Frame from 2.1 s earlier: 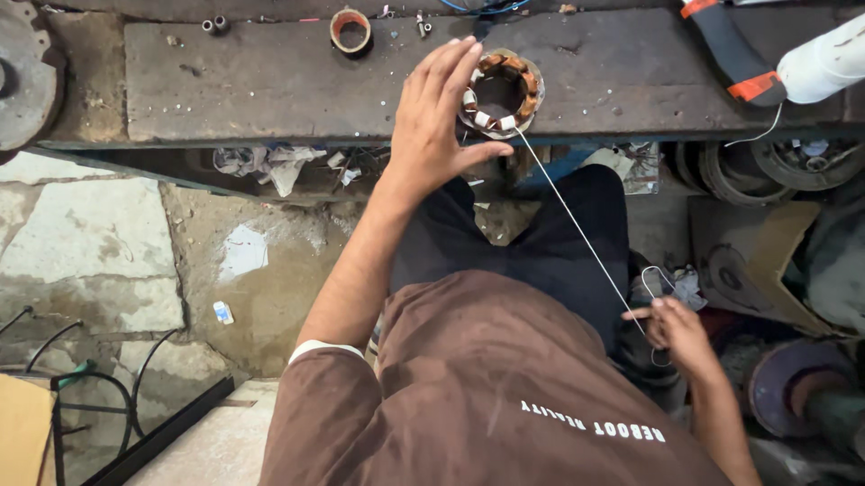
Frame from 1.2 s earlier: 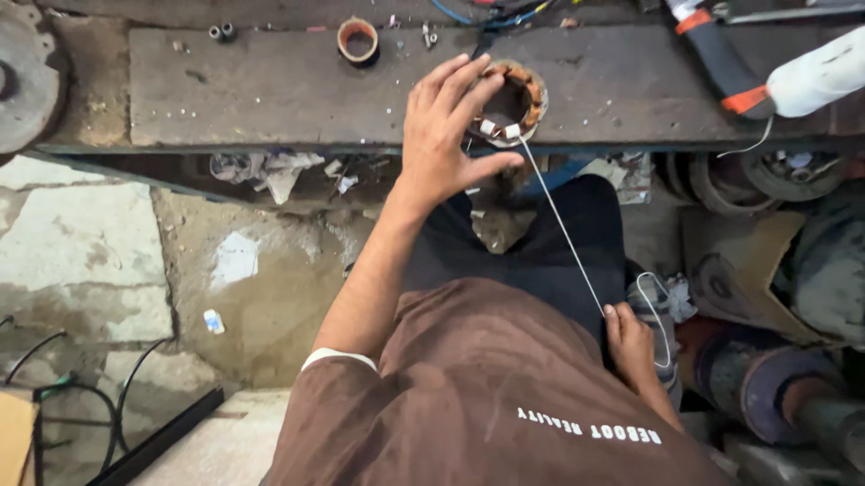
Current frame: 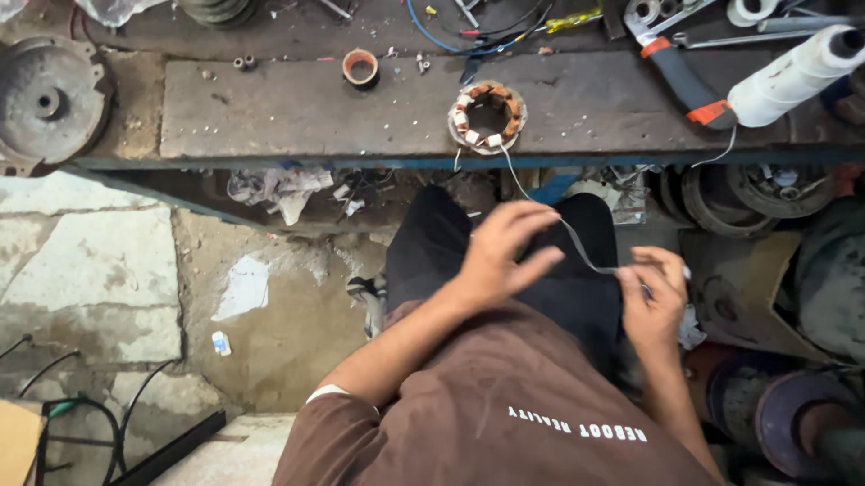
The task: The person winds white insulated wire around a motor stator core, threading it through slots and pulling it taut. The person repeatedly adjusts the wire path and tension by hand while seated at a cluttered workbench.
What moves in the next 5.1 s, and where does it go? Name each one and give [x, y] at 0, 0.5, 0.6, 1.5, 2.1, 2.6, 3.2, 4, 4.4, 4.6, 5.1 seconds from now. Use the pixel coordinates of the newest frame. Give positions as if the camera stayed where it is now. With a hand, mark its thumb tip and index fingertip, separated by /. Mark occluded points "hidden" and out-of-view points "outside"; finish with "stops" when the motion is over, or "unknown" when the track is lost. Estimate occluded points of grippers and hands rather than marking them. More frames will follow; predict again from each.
length of white wire: [578, 246] [545, 241] [527, 224] [509, 227] [492, 200] [444, 171] [448, 189] [421, 221] stops
thin copper wire needle: hidden hidden hidden hidden [551, 225] [577, 210] [552, 213] [517, 188] [522, 120] [517, 112] [503, 94]
left hand: [552, 250]/[548, 212] [506, 221]/[507, 220] [466, 196]/[470, 197] [447, 187]/[451, 188] [476, 193]/[474, 200] [417, 158]/[408, 159] [444, 197]/[428, 173] [503, 157]/[456, 103] [506, 150]/[477, 69] [501, 151]/[488, 66] [504, 151]/[484, 69]
right hand: [623, 271]/[624, 272] [576, 265]/[577, 271] [587, 272]/[586, 277] [610, 246]/[604, 248] [575, 238]/[567, 236] [589, 216]/[586, 207] [572, 217]/[565, 203] [544, 188]/[543, 178] [543, 125]/[530, 111] [543, 117]/[524, 109] [522, 95]/[518, 91]

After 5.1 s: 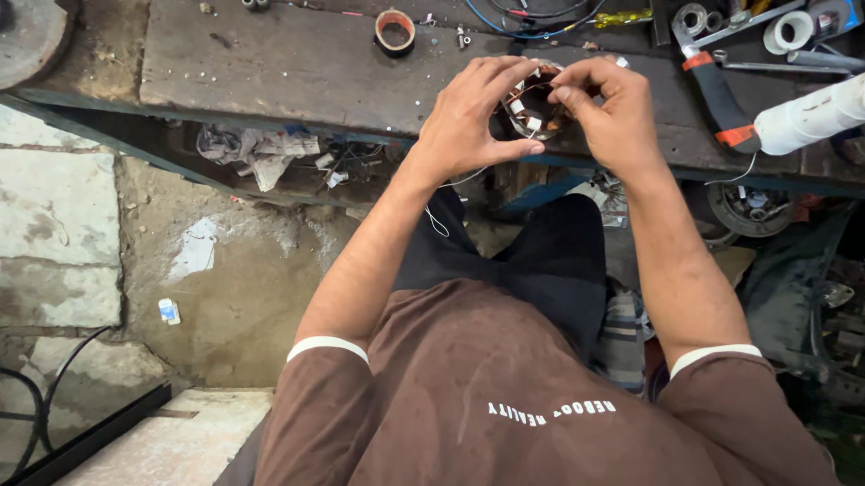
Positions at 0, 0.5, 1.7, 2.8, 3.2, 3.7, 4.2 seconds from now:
motor stator with copper windings: [537, 100] [542, 99] [541, 82] [561, 99] stops
length of white wire: [438, 216] [438, 216] [438, 216] [625, 255] [585, 190] [646, 238] [633, 237]
thin copper wire needle: [541, 86] [535, 104] hidden hidden hidden hidden hidden
left hand: [538, 148]/[534, 57] [536, 134]/[532, 71] [523, 86]/[512, 64] [685, 71]/outside [652, 63]/outside [583, 81]/[575, 54] [554, 138]/[555, 99]
right hand: [560, 89]/[557, 85] [558, 108]/[552, 99] [578, 133]/[584, 143] [715, 277]/[735, 281] [553, 200]/[548, 206] [707, 292]/[695, 305] [744, 302]/[724, 298]

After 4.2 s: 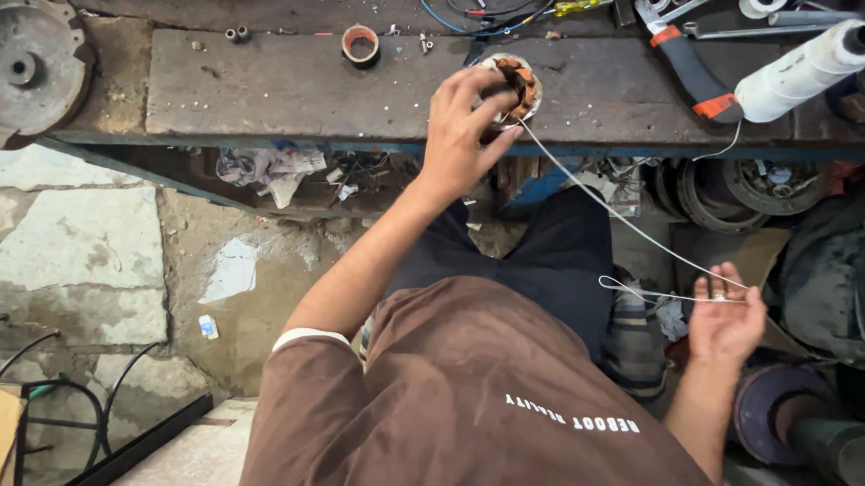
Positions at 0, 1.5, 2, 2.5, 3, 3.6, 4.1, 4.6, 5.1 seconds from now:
length of white wire: [629, 225] [563, 262] [532, 245] [534, 234] [460, 189] [512, 199] [461, 208] [497, 201] [523, 237]
left hand: [516, 130]/[509, 93] [512, 153]/[499, 72] [545, 251]/[538, 199] [511, 247]/[511, 250] [324, 143]/[335, 149] [522, 230]/[525, 221] [411, 163]/[411, 178] [530, 247]/[512, 247] [508, 235]/[503, 221]
right hand: [759, 287]/[736, 284] [615, 310]/[620, 330] [568, 274]/[559, 291] [609, 215]/[594, 233] [611, 244]/[609, 248] [526, 236]/[526, 239] [582, 245]/[579, 243] [532, 231]/[528, 229] [550, 226]/[545, 217]

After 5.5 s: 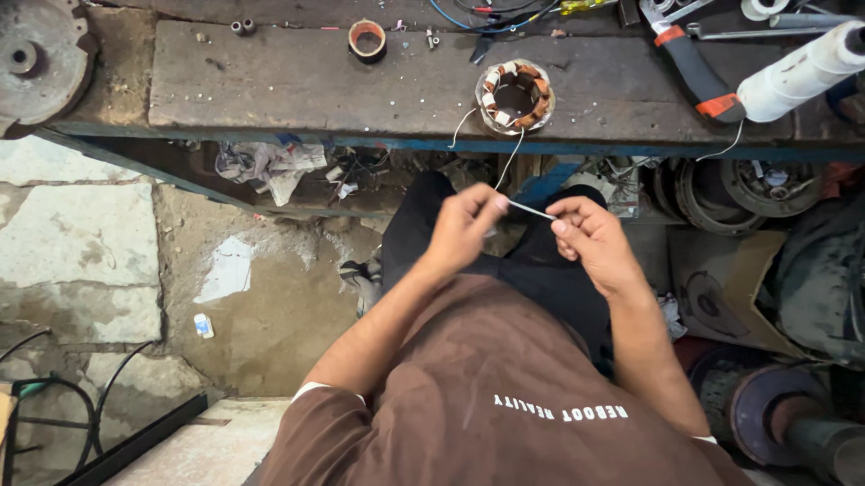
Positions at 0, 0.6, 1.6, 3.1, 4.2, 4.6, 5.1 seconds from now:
length of white wire: [520, 207] [439, 135] [445, 152] [398, 122] [359, 107] [578, 138] [577, 199]
thin copper wire needle: hidden hidden hidden [515, 109] [538, 119] hidden hidden
left hand: [505, 200]/[504, 211] [418, 105]/[413, 121] [358, 42]/[355, 61] [353, 15]/[339, 43] [455, 88]/[446, 56] [511, 62]/outside [607, 144]/outside
right hand: [558, 224]/[552, 215] [572, 197]/[562, 193] [543, 77]/[538, 74] [516, 97]/[512, 88] [538, 130]/[536, 140] [690, 258]/[686, 261] [653, 232]/[659, 221]

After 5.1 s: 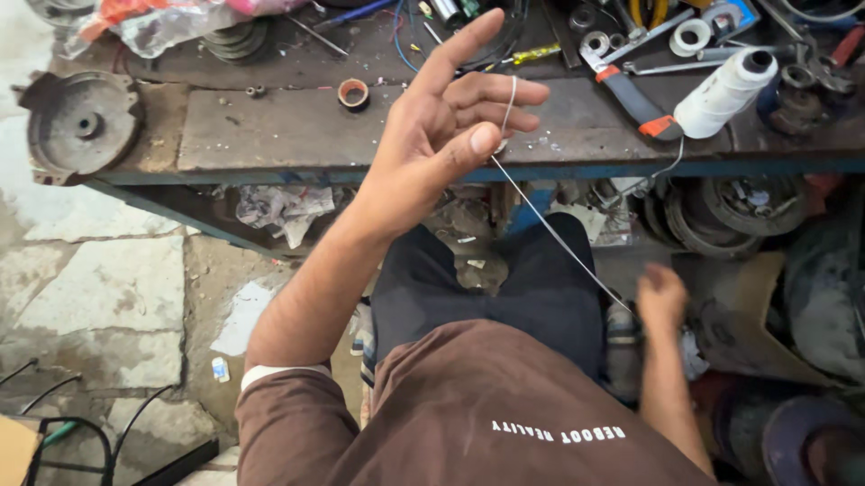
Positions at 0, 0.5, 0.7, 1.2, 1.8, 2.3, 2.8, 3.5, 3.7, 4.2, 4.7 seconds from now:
length of white wire: [547, 227] [534, 207] [560, 235] [585, 273] [595, 263] [553, 248] [508, 244] [486, 237] [507, 234] stops
left hand: [489, 141]/[483, 27] [466, 104]/[458, 36] [469, 132]/[467, 97] [468, 176]/[456, 154] [476, 164]/[476, 155] [473, 170]/[473, 153] [477, 171]/[471, 151] [475, 170]/[470, 154] [475, 169]/[468, 153] [475, 163]/[472, 154] [481, 160]/[475, 153]
right hand: [644, 270]/[650, 260] [579, 251]/[582, 273] [630, 293]/[632, 315] [674, 325]/[673, 345] [666, 332]/[663, 348] [604, 274]/[613, 270] [502, 262]/[497, 256] [510, 240]/[515, 269] [534, 237]/[537, 265] [530, 231]/[533, 260] [522, 235]/[530, 263]

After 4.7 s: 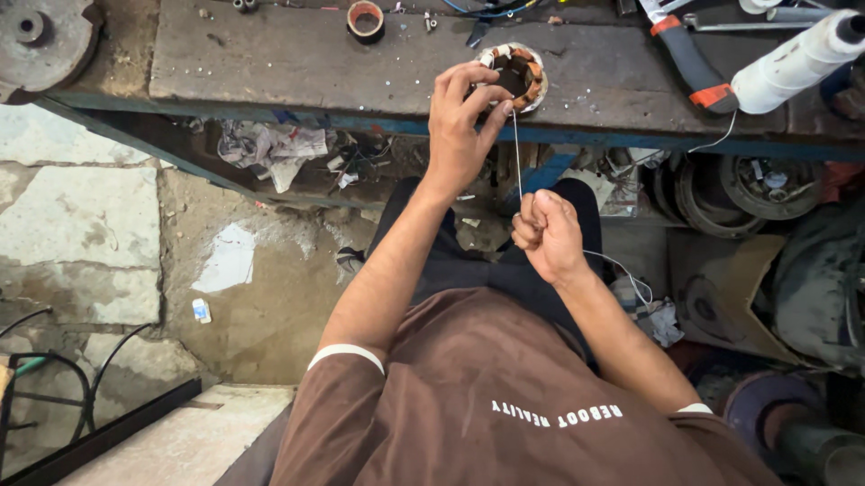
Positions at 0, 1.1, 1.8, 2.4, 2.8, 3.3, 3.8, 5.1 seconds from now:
length of white wire: [520, 189] [544, 252] [546, 229] [546, 217] [538, 235] [543, 237] [516, 234] [517, 218]
left hand: [507, 104]/[502, 95] [525, 201]/[540, 218] [500, 160]/[489, 137] [510, 110]/[507, 99] [540, 223]/[535, 192] [517, 230]/[513, 222] [508, 219]/[509, 216] [492, 182]/[501, 159]
right hand: [543, 191]/[548, 222] [558, 274]/[551, 287] [620, 278]/[613, 299] [570, 250]/[570, 269] [558, 252]/[553, 269] [585, 244]/[579, 257] [548, 233]/[547, 240] [568, 217]/[563, 206]

